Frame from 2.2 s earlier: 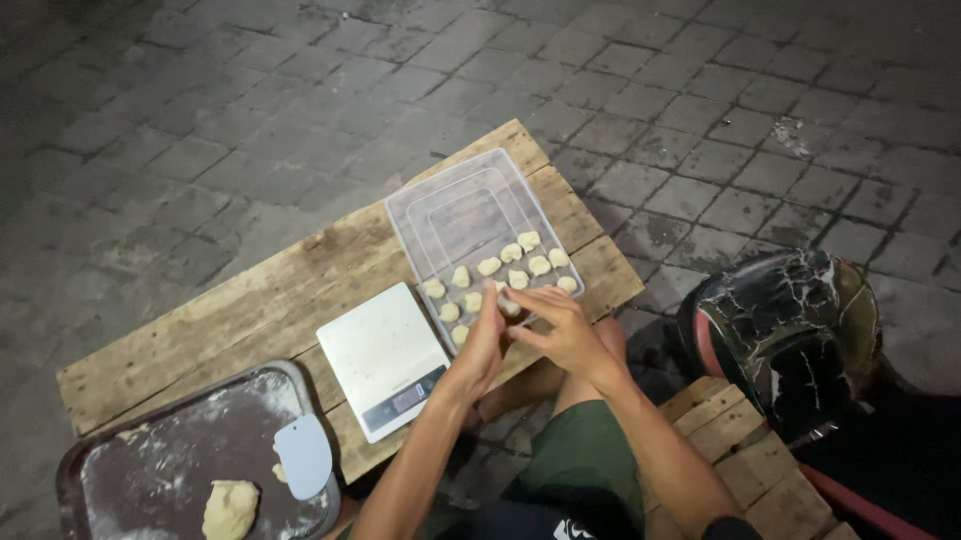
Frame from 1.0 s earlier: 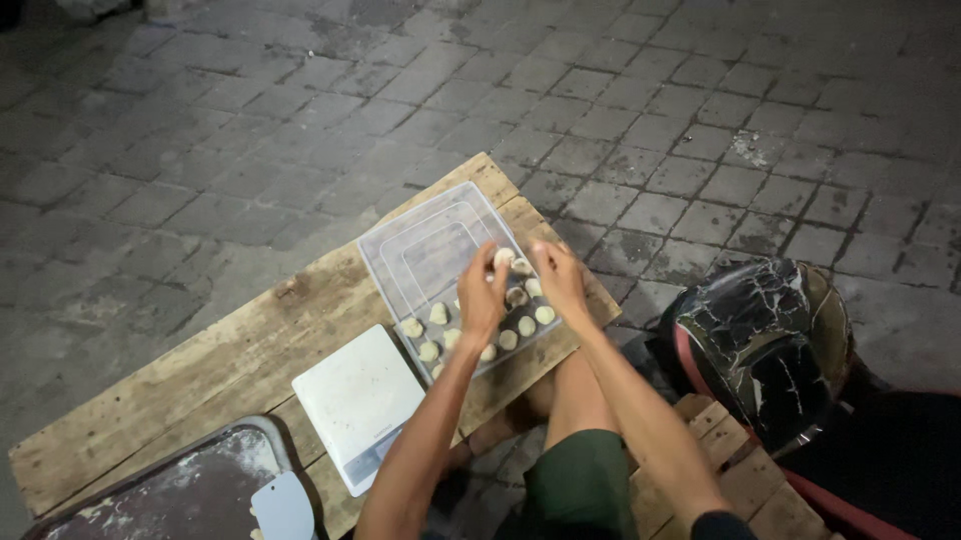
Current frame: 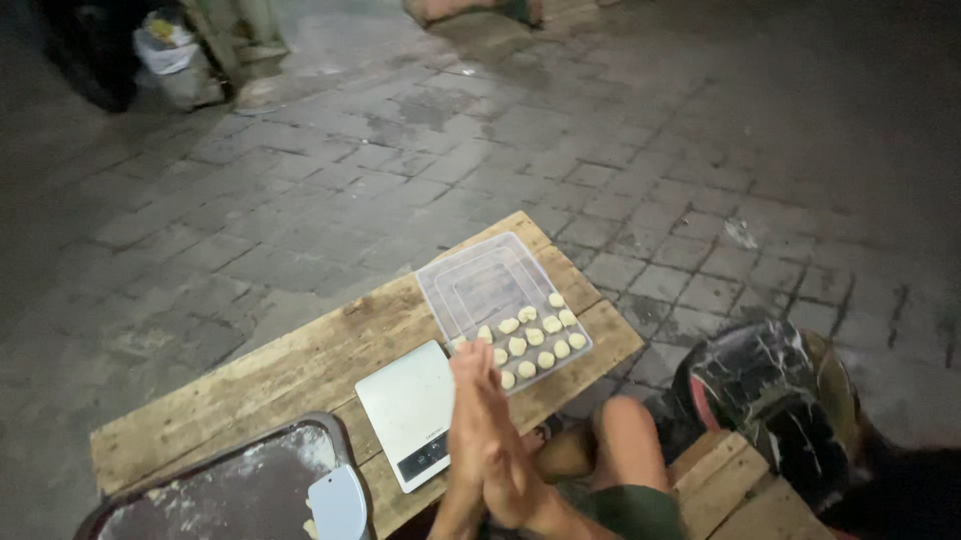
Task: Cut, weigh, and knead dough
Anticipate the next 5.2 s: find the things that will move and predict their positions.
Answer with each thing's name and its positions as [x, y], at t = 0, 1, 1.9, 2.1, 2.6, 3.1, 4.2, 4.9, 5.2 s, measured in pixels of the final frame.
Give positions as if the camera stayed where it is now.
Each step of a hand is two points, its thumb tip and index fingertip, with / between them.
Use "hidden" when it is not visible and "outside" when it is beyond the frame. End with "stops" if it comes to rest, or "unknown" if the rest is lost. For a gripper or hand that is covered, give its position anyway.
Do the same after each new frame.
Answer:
small dough ball: hidden hidden hidden [513, 450] [517, 439] [520, 428] [530, 340] [544, 294] [539, 301]
left hand: [461, 396]/[472, 363] [468, 413]/[479, 371] [470, 435]/[482, 385] [483, 427]/[495, 385] [472, 405]/[508, 364] [484, 412]/[520, 373] [515, 327]/[533, 325] [536, 322]/[542, 309] [532, 303]/[529, 304]
right hand: [499, 438]/[470, 365] [535, 490]/[492, 402] [527, 460]/[494, 380] [531, 455]/[496, 377] [519, 456]/[492, 380] [542, 420]/[522, 345] [527, 360]/[521, 331] [541, 306]/[542, 297] [542, 307]/[545, 303]

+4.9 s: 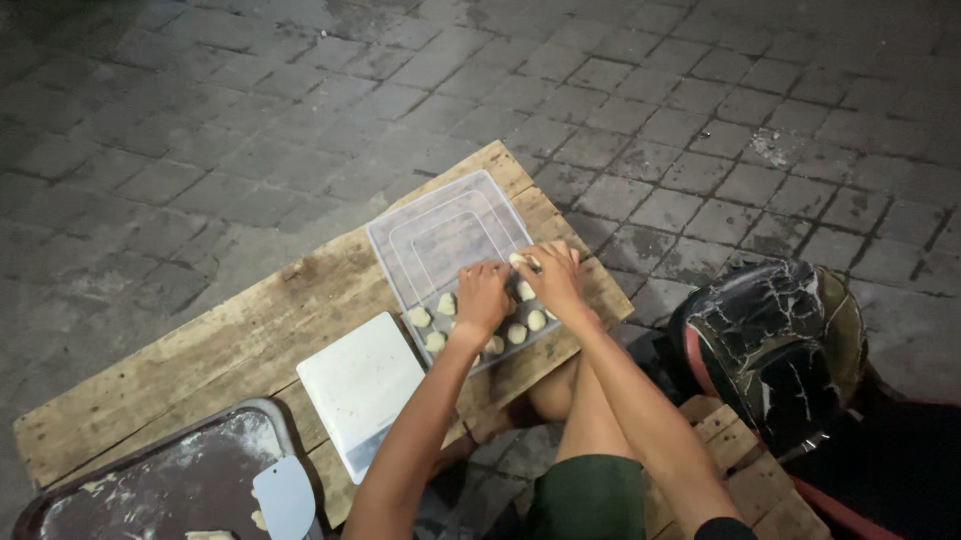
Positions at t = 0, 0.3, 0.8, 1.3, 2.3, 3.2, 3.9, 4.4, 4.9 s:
small dough ball: [495, 275] [496, 270] [477, 287] [457, 386] hidden outside outside outside [421, 509]
left hand: [509, 292]/[516, 275] [504, 271]/[501, 270] [469, 293]/[478, 297] [413, 375]/[413, 341] outside/[399, 438] [384, 525]/[410, 450] outside/[394, 461] [332, 522]/[378, 427] [386, 499]/[419, 422]
right hand: [514, 273]/[517, 262] [517, 273]/[521, 267] [516, 278]/[514, 265] [493, 348]/[451, 359] outside/[367, 464] outside outside/[342, 539] outside/[333, 537] [447, 457]/[423, 367]

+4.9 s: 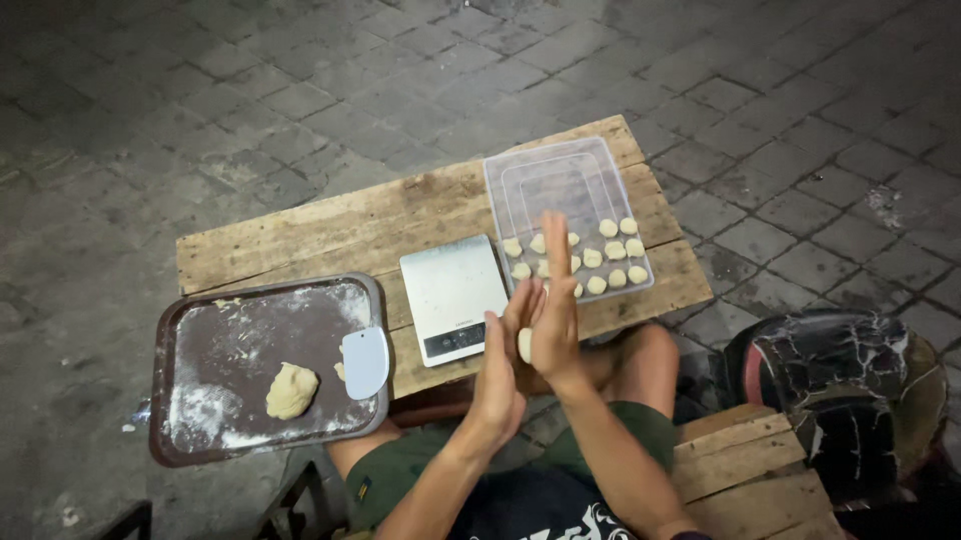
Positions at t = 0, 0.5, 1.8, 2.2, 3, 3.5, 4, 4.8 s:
small dough ball: [526, 345] [546, 316] [589, 234] stops
small dough ball: [566, 240] [566, 240] hidden [576, 235] [595, 274] hidden hidden [493, 399]
left hand: [500, 328]/[529, 291] [531, 307]/[541, 298] [574, 245]/[582, 243] [571, 250]/[576, 244] [579, 285]/[589, 290] [477, 347]/[497, 317] [437, 350]/[483, 294] [463, 370]/[491, 342]
right hand: [571, 294]/[560, 231] [579, 282]/[529, 283] [589, 242]/[593, 233] [591, 247]/[593, 231] [602, 265]/[573, 277] [531, 352]/[508, 269] [476, 441]/[444, 348] [505, 429]/[468, 319]

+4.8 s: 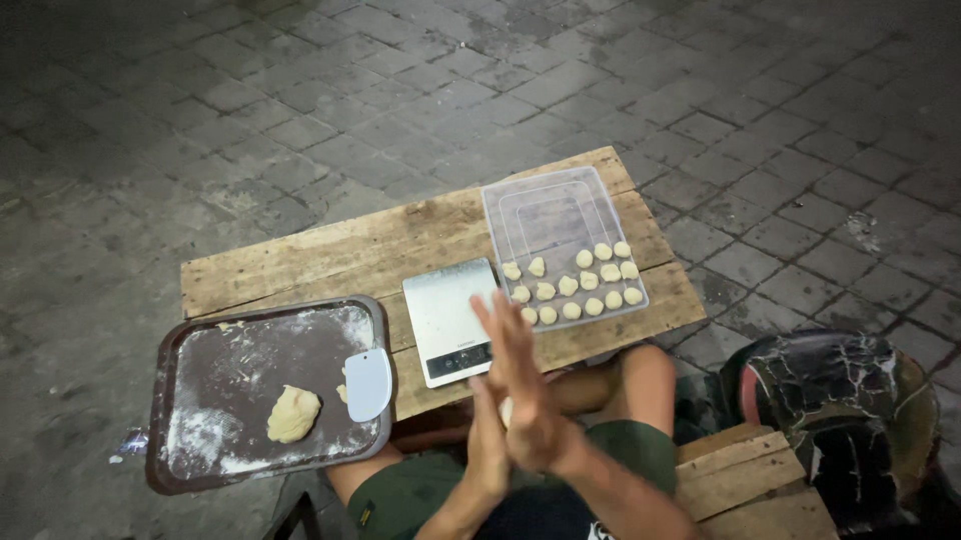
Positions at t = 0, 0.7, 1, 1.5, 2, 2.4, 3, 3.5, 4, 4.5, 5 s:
small dough ball: [506, 411] [508, 396] [503, 394] [513, 385] [522, 378] [528, 373] [556, 321] [589, 300] [564, 254] [560, 262] [563, 263]
left hand: [471, 388]/[497, 363] [477, 389]/[500, 338] [478, 377]/[487, 318] [449, 353]/[484, 311] [468, 370]/[510, 326] [503, 372]/[525, 330] [535, 349]/[553, 329] [537, 313]/[543, 313] [540, 286]/[547, 264] stops
right hand: [520, 436]/[483, 332] [541, 395]/[515, 291] [495, 418]/[474, 314] [524, 407]/[503, 305] [521, 396]/[498, 301] [562, 330]/[542, 269] [576, 302]/[541, 326] [588, 289]/[585, 292] [555, 265]/[558, 255] [569, 285]/[559, 267] [560, 280]/[561, 262]

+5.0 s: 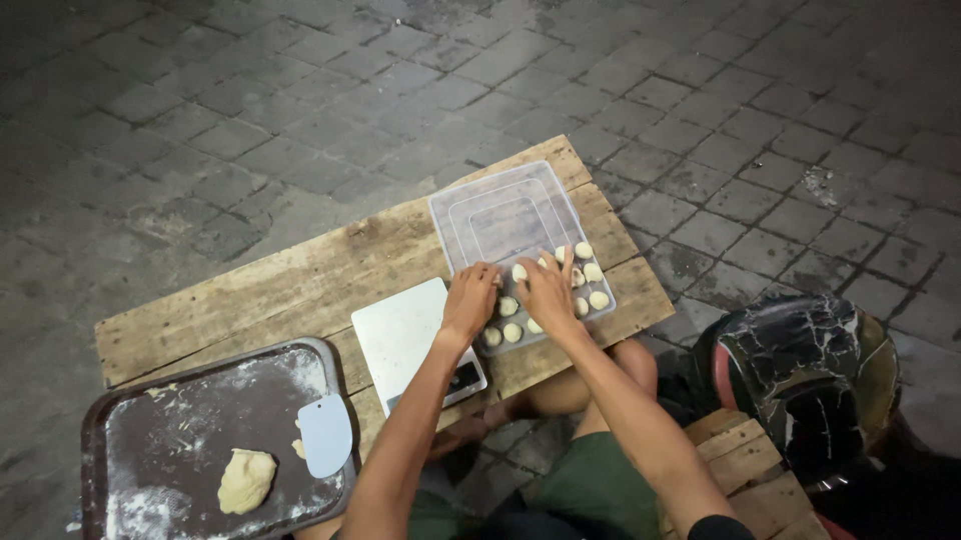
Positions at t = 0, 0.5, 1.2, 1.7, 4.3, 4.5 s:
small dough ball: [497, 279] [500, 270] [484, 408] hidden hidden [469, 501]
left hand: [500, 294]/[504, 279] [507, 280]/[507, 269] [420, 381]/[466, 344] [372, 450]/[406, 373] [385, 501]/[434, 408] [389, 489]/[454, 395]
right hand: [519, 289]/[518, 270] [553, 345]/[549, 338] [505, 406]/[463, 390] outside/[374, 474] [457, 531]/[419, 439] [460, 490]/[470, 398]

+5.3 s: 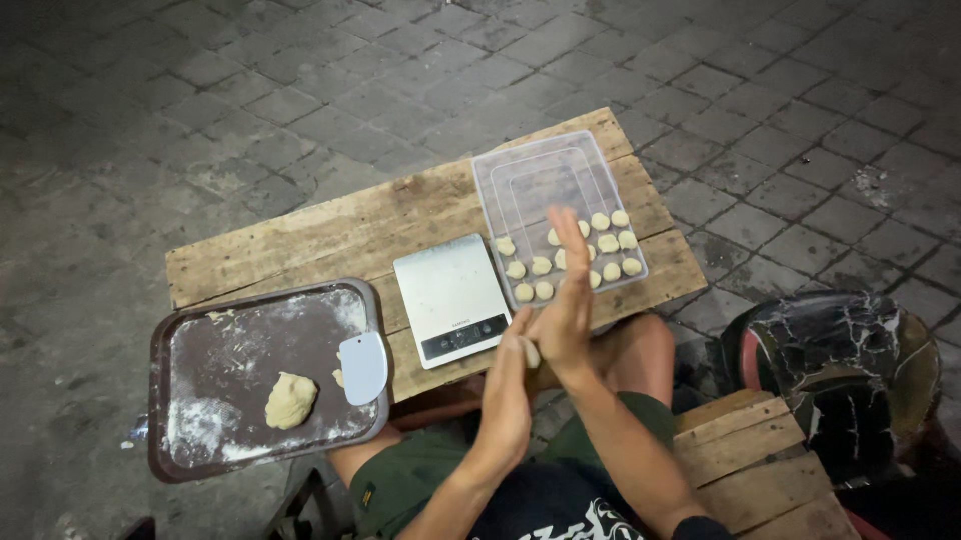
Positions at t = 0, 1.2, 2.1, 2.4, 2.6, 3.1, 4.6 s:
small dough ball: [530, 353] [527, 238] hidden hidden hidden [522, 244] [522, 244]
small dough ball: [505, 246] [505, 246] [500, 245] [500, 239] [499, 238] [479, 352] [392, 465]
left hand: [513, 346]/[527, 316] [487, 306]/[517, 308] [479, 320]/[508, 320] [480, 325]/[514, 321] [474, 322]/[504, 317] [477, 330]/[511, 318] [423, 403]/[445, 334]
right hand: [584, 286]/[569, 228] [523, 254]/[528, 245] [506, 266]/[501, 251] [508, 254]/[508, 240] [516, 250]/[510, 236] [508, 351]/[503, 283] [512, 452]/[478, 337]

